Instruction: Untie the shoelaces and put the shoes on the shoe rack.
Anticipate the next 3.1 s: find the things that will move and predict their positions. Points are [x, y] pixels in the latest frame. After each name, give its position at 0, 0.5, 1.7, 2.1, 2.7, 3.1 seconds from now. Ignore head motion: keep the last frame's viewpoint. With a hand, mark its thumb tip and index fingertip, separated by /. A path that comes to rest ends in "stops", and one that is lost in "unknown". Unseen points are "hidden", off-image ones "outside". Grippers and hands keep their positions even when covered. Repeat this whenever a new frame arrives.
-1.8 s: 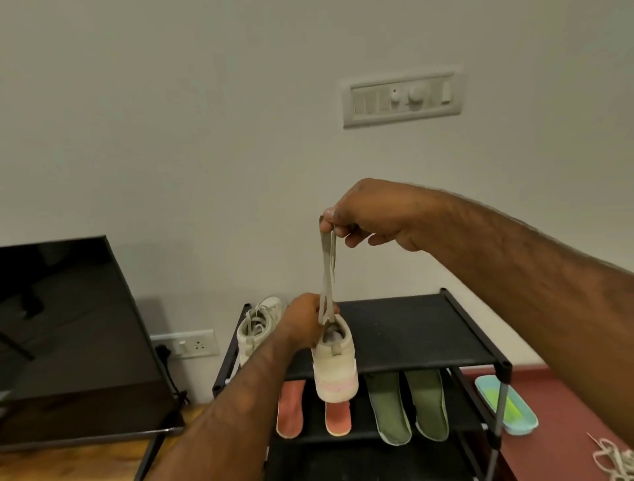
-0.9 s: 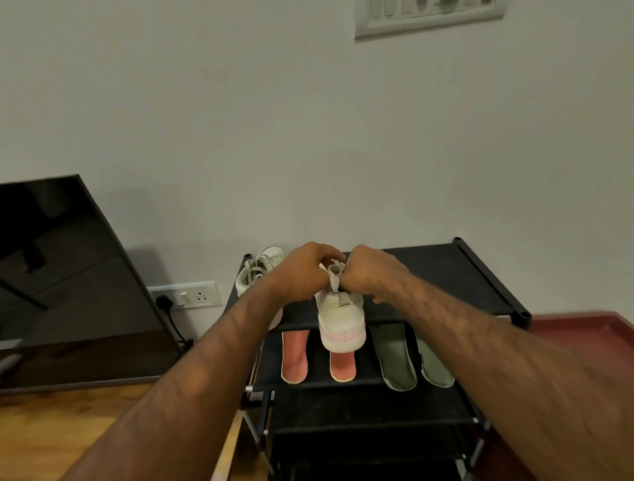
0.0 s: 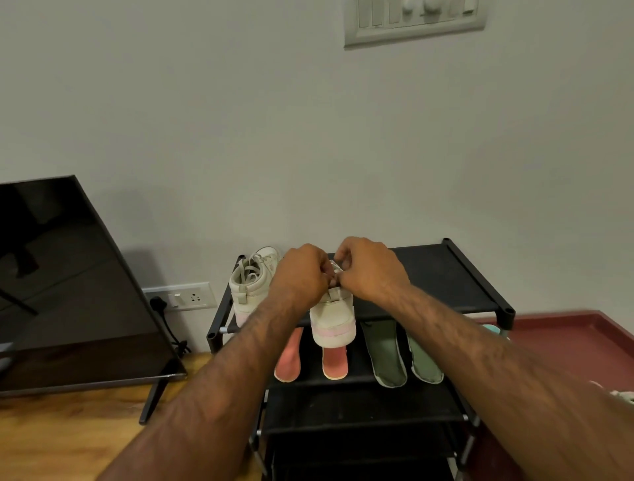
cream sneaker with pink heel stripe: [333, 305] [332, 307] [329, 303] [311, 280] stops
left hand: [326, 278]/[330, 278] [320, 280]/[330, 280] [319, 300]/[318, 305] [301, 268]/[299, 278] [305, 274]/[303, 278] [317, 304]/[316, 302]
right hand: [337, 278]/[335, 265] [338, 273]/[335, 280] [336, 286]/[338, 279] [319, 256]/[321, 269] [317, 264]/[316, 272] [332, 308]/[325, 302]

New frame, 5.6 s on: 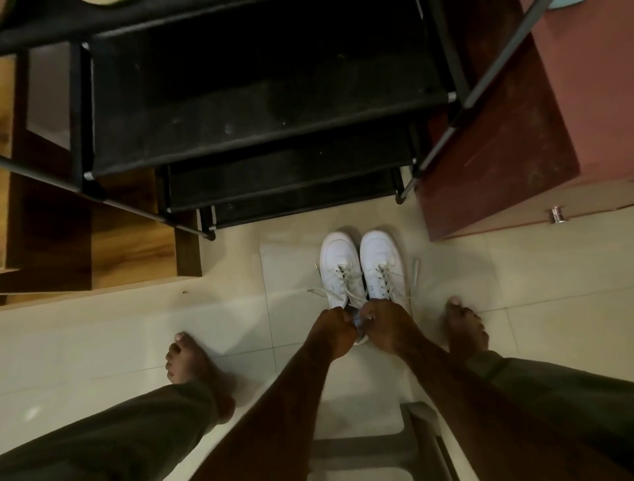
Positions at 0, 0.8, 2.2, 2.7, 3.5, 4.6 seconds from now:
white sneaker: [342, 281] [342, 278] [329, 289] [299, 358] hidden hidden
right hand: [365, 329]/[355, 329] [350, 319]/[358, 308] [334, 313]/[342, 303] [328, 397]/[329, 359] unknown

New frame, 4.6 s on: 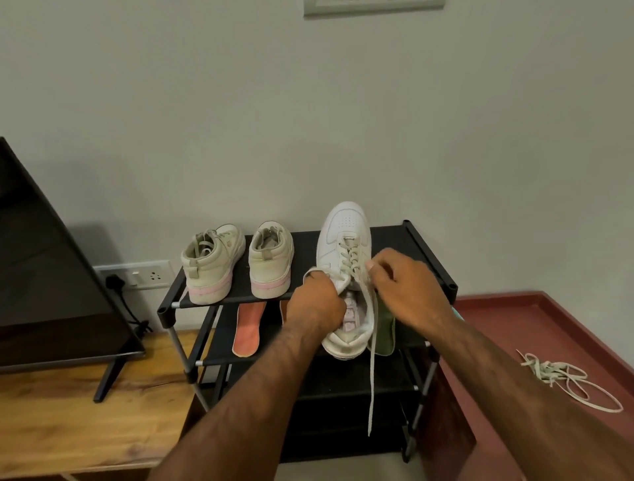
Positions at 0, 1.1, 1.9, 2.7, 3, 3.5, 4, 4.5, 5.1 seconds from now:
right hand: [366, 262]/[369, 273] [361, 240]/[351, 241] [343, 236]/[344, 246] [354, 252]/[349, 252] [352, 248]/[360, 249] [343, 252]/[349, 250] [347, 248]/[351, 247] [351, 263]/[349, 266] [356, 257]/[348, 258]

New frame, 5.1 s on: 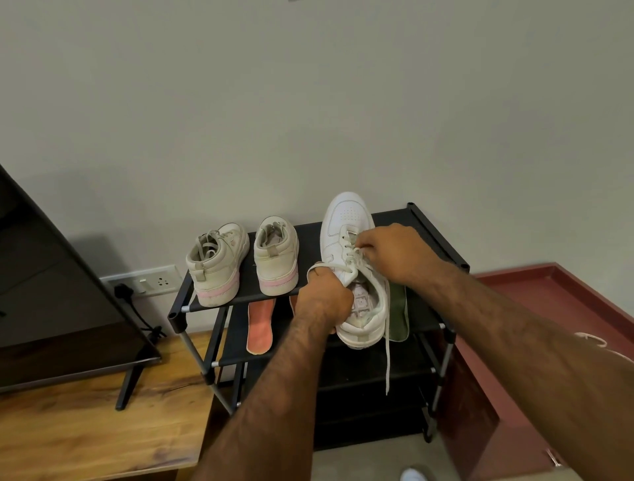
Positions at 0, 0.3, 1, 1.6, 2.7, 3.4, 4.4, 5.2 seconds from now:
left hand: [339, 291]/[322, 275] [340, 290]/[322, 275] [337, 294]/[323, 276] [346, 289]/[321, 274] [309, 229]/[320, 231] [341, 219]/[350, 217] [350, 243]/[357, 242] [354, 239]/[353, 248]
right hand: [364, 245]/[356, 247] [353, 253]/[355, 242] [344, 253]/[350, 250] [368, 250]/[359, 254] [387, 233]/[377, 241] [349, 217]/[351, 244] [355, 220]/[352, 233] [360, 192]/[358, 207]

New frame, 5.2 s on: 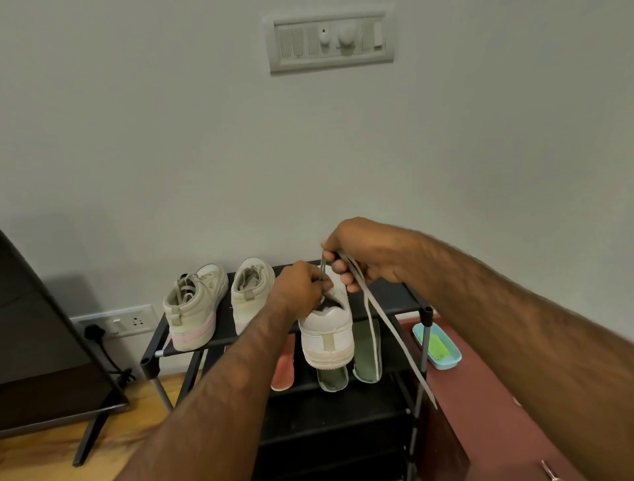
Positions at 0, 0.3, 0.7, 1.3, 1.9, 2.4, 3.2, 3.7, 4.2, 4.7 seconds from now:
left hand: [327, 283]/[326, 293] [331, 288]/[332, 294] [331, 286]/[334, 290] [320, 288]/[326, 296] [314, 290]/[329, 291] [317, 299]/[326, 292] [320, 304]/[314, 290] [323, 308]/[325, 306] [312, 313]/[305, 313] [315, 310]/[307, 318]
right hand: [329, 245]/[327, 260] [348, 207]/[346, 225] [367, 193]/[368, 207] [331, 187]/[328, 209] [326, 305]/[329, 310] [314, 308]/[330, 304] [330, 300]/[324, 299] [335, 295]/[332, 290] [338, 310]/[336, 312] [336, 306]/[344, 297]

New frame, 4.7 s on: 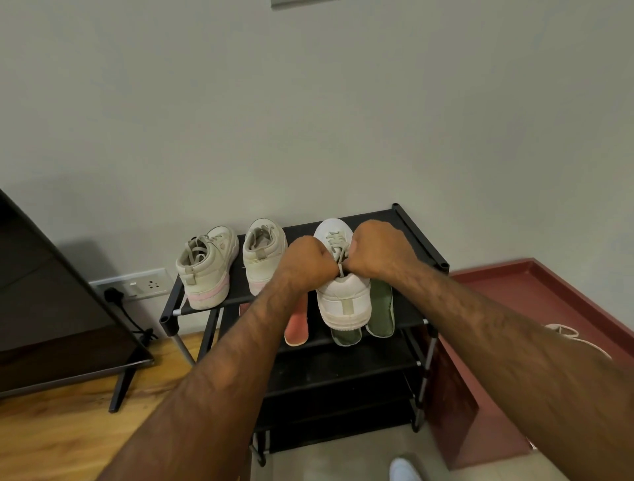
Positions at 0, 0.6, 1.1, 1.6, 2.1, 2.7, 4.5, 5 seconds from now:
white sneaker: [342, 276] [333, 254] [323, 256] [317, 254] stops
white sneaker: [403, 471] [403, 471] [403, 471] [403, 471] [403, 471] [403, 471] [435, 460] outside
left hand: [328, 268]/[320, 276] [316, 248]/[310, 249] [312, 246]/[306, 249] [342, 317]/[343, 316] outside outside outside outside
right hand: [349, 264]/[357, 255] [336, 235]/[347, 232] [325, 237]/[335, 239] [374, 289]/[374, 289] outside outside unknown

